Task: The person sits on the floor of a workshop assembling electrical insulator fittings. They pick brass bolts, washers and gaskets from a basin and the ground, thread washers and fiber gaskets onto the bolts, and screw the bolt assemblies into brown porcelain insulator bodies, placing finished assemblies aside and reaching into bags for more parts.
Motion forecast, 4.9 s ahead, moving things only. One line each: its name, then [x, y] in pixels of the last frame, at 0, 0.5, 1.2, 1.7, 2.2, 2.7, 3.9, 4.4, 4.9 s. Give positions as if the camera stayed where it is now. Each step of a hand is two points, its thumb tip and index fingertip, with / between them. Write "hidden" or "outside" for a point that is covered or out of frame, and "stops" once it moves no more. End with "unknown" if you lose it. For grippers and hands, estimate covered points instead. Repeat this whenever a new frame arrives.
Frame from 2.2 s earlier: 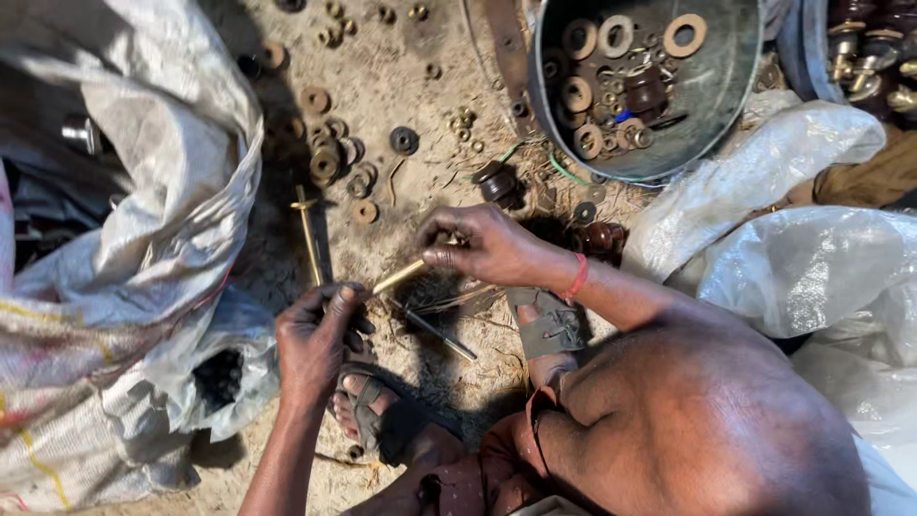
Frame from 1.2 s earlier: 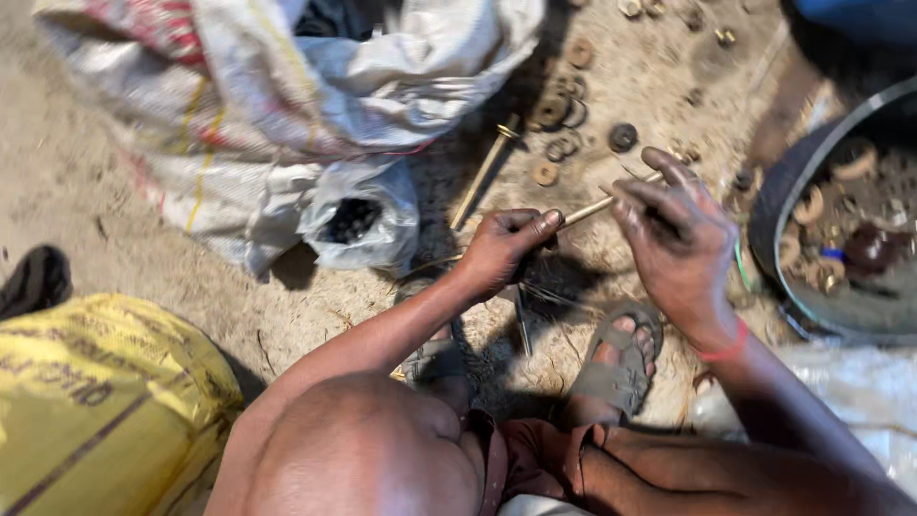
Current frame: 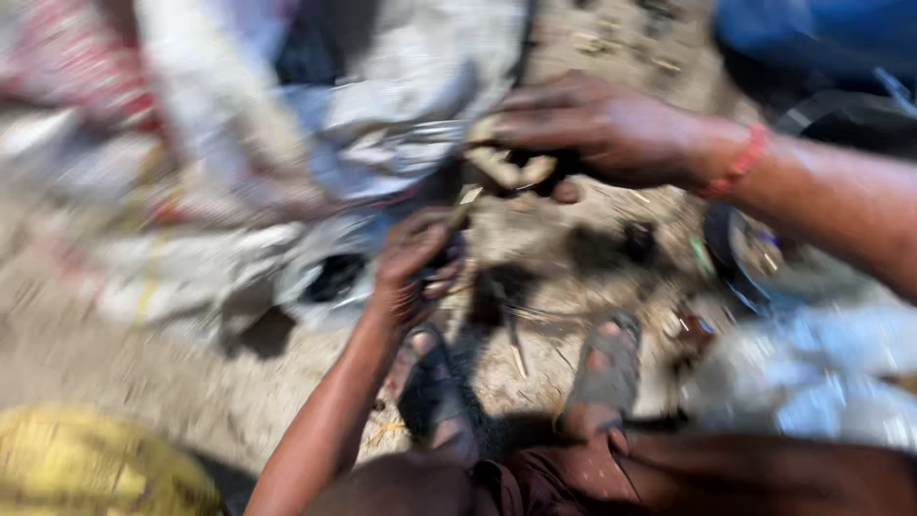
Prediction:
threaded brass bolt: [458, 215] [574, 270] [575, 276] [556, 271] [469, 288] [333, 269] [586, 221] [577, 281] [613, 254]
notched metal collar: [510, 158] [538, 275] [534, 286] [530, 274] [375, 264] hidden [528, 267] [521, 299] hidden
large tan fiber gaskets: hidden [746, 206] [729, 205] [582, 296] [398, 267] [332, 269] [545, 254] [545, 294] [561, 278]
brown porcelain insulator: hidden hidden hidden hidden hidden hidden [675, 157] [698, 240] [602, 256]
left hand: [439, 230]/[460, 220] [518, 258]/[552, 261] [523, 272]/[546, 269] [525, 250]/[560, 246] [357, 299]/[434, 205] [300, 284]/[337, 252] [538, 233]/[550, 228] [536, 248]/[574, 279] [564, 249]/[578, 235]
right hand: [519, 144]/[483, 120] [813, 167]/[821, 135] [704, 221]/[730, 176] [620, 311]/[580, 255] [369, 54]/[358, 35] unknown

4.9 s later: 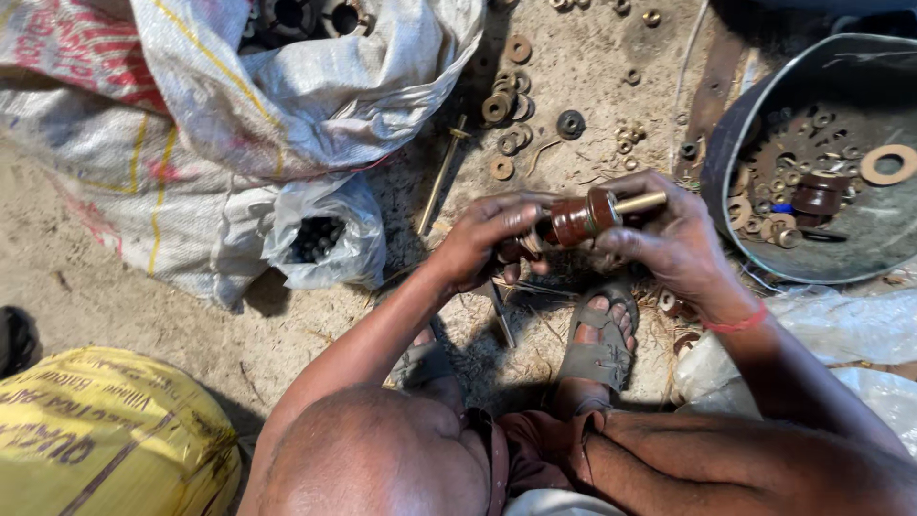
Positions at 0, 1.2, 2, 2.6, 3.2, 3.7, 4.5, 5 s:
threaded brass bolt: [587, 216] [467, 200] [514, 219] [480, 203] [504, 187] [500, 211] [493, 252] [537, 244]
large tan fiber gaskets: [532, 241] [432, 231] [473, 228] hidden hidden hidden hidden [477, 263]
brown porcelain insulator: [579, 219] [454, 211] [499, 224] [463, 220] [493, 203] [486, 224] [474, 258] [509, 253]
small tan fiber washer: hidden hidden [526, 213] [486, 199] [511, 176] [508, 202] [504, 245] [548, 240]
black rubber bushing: hidden hidden hidden hidden hidden hidden [493, 149] [604, 228]
left hand: [532, 210]/[557, 199] [441, 224]/[449, 205] [488, 236]/[489, 208] [443, 227]/[455, 209] [471, 212]/[487, 192] [535, 262]/[557, 257] [449, 254]/[486, 234] [482, 254]/[503, 232]
right hand: [594, 242]/[600, 190] [547, 121]/[549, 97] [547, 198]/[535, 177] [529, 145]/[519, 133] [519, 185]/[492, 154] [374, 217]/[373, 207] [488, 172]/[485, 148] [609, 249]/[615, 209]

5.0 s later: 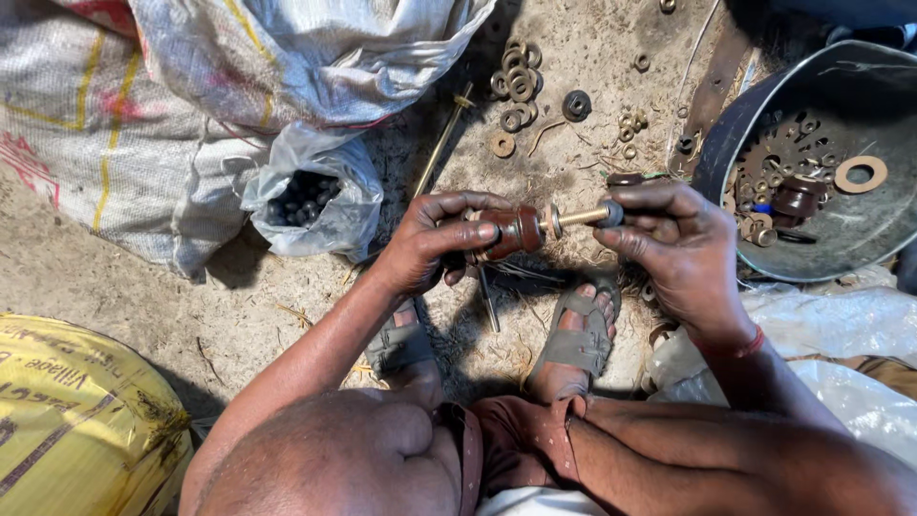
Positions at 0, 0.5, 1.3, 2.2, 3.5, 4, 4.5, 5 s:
threaded brass bolt: [542, 225] [570, 263] [553, 259] [450, 242] [544, 246] [552, 288] [559, 290] [556, 314]
large tan fiber gaskets: [477, 241] [501, 252] [490, 258] hidden hidden hidden hidden [509, 312]
brown porcelain insulator: [512, 232] [533, 258] [523, 258] [425, 244] [516, 247] [525, 287] [534, 292] [534, 314]
small tan fiber washer: [553, 222] [578, 262] [563, 258] [457, 241] [549, 245] [556, 288] [564, 290] [568, 312]
black rubber bushing: [609, 214] [638, 270] [614, 262] [497, 238] [609, 242] [603, 293] [599, 290] [587, 315]
left hand: [486, 231]/[505, 211] [517, 254]/[526, 233] [509, 254]/[520, 240] [444, 276]/[442, 236] [512, 276]/[526, 227] [518, 311]/[511, 272] [525, 317]/[519, 274] [522, 356]/[523, 289]
right hand: [613, 235]/[622, 195] [638, 292]/[650, 262] [611, 285]/[623, 249] [672, 301]/[665, 316] [610, 264]/[613, 225] [608, 310]/[609, 285] [601, 304]/[601, 282] [588, 330]/[586, 293]

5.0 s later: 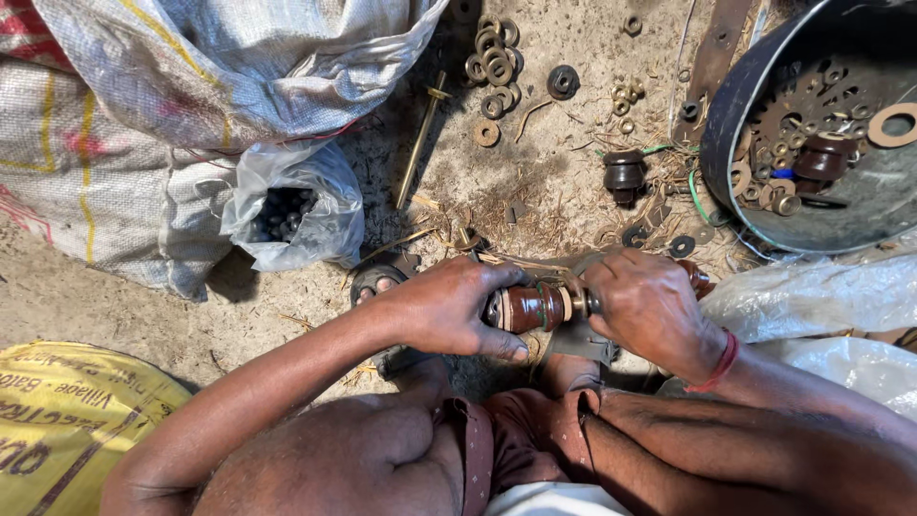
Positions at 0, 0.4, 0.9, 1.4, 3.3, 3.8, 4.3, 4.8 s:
threaded brass bolt: [556, 305] [561, 313] [561, 298] [561, 281] [490, 162] [510, 179] [516, 181] [529, 195]
large tan fiber gaskets: [504, 308] [502, 301] [498, 293] [495, 284] hidden hidden hidden hidden
brown porcelain insulator: [533, 307] [541, 311] [564, 309] [530, 284] [461, 197] [476, 215] [482, 206] [495, 210]
small tan fiber washer: [566, 304] [569, 314] [570, 297] [573, 279] [479, 181] [491, 198] [505, 192] [526, 196]
black rubber bushing: [592, 302] [583, 315] [590, 298] [598, 278] [487, 167] [498, 190] [512, 185] [537, 191]
brass cap washer: hidden hidden hidden hidden hidden [507, 168] [521, 177] [547, 185]
left hand: [518, 354]/[519, 282] [532, 344]/[523, 296] [533, 311]/[545, 280] [508, 290]/[523, 277] [466, 212]/[472, 183] [474, 222]/[485, 207] [488, 210]/[491, 195] [506, 227]/[490, 204]
right hand: [594, 318]/[589, 280] [582, 325]/[583, 310] [556, 341]/[556, 322] [602, 290]/[607, 265] outside [520, 181]/[512, 135] [626, 104]/[629, 95] [588, 182]/[583, 154]

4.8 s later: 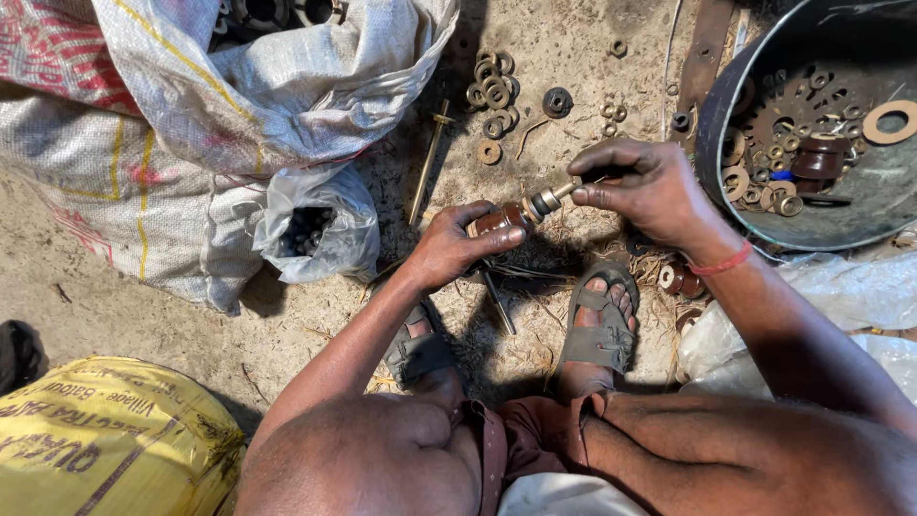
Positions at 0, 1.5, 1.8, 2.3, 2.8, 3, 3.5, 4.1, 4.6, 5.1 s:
threaded brass bolt: [533, 209] [544, 229] [546, 230] [544, 229] [552, 240] [599, 244] hidden hidden hidden hidden
threaded brass bolt: [428, 162] [428, 162] [428, 162] [428, 162] [428, 162] [428, 162] [428, 162] [433, 145] [467, 198] [479, 220]
brown porcelain insulator: [502, 225] [508, 240] [510, 241] [509, 241] [526, 241] [613, 248] hidden hidden hidden hidden
small tan fiber washer: [530, 211] [540, 232] [542, 231] [541, 231] hidden hidden hidden hidden hidden hidden
black rubber bushing: [540, 205] [551, 227] [552, 228] [553, 226] hidden hidden hidden hidden hidden hidden
brass cap washer: [550, 199] [563, 223] [563, 224] [565, 223] hidden hidden hidden hidden hidden hidden
small brass nut: [577, 182] [585, 214] [586, 216] [583, 217] hidden hidden hidden hidden hidden hidden
left hand: [512, 239]/[498, 220] [525, 260]/[503, 239] [527, 258]/[509, 242] [527, 257]/[508, 234] [532, 274]/[529, 228] [580, 279]/[607, 202] [528, 221]/[528, 186] [418, 176]/[414, 154] [491, 234]/[499, 200] [461, 239]/[453, 206]
right hand: [585, 193]/[579, 167] [597, 214]/[593, 184] [601, 210]/[590, 186] [597, 214]/[592, 184] [584, 241]/[582, 203] [615, 288]/[605, 249] outside [601, 148]/[601, 105] [500, 261]/[494, 232] [506, 229]/[480, 207]

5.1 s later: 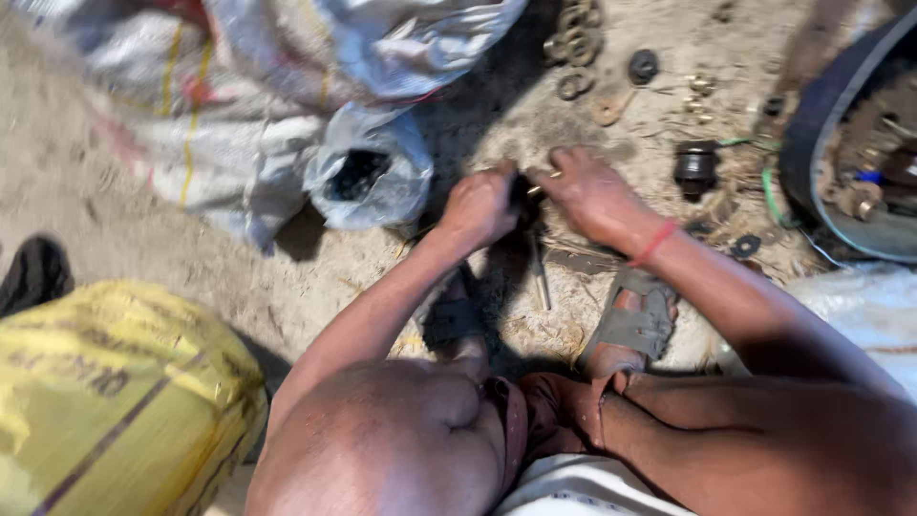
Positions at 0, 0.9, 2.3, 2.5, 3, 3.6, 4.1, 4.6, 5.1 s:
threaded brass bolt: [536, 188] [605, 177] [478, 125] [455, 101] [515, 112] [495, 158] [510, 151] [596, 162] [559, 129]
large tan fiber gasket: hidden [818, 140] [500, 192] [456, 199] hidden hidden hidden hidden hidden
notched metal collar: hidden outside outside outside [508, 129] [498, 219] [507, 221] [557, 223] [518, 188]
pair of tan fiber gaskets: hidden hidden hidden hidden hidden hidden [869, 88] [843, 59] [625, 46]
left hand: [508, 206]/[505, 170] [567, 193]/[563, 222] [463, 164]/[483, 203] [448, 143]/[476, 175] [451, 134]/[484, 121] [469, 204]/[497, 212] [489, 212]/[505, 207] [562, 198]/[568, 191] [536, 182]/[535, 187]
right hand: [561, 200]/[537, 173] [805, 141]/[832, 132] outside outside [549, 155]/[489, 19] [815, 187]/[823, 156] [851, 79]/[878, 43] [839, 73]/[864, 41] [625, 59]/[627, 12]

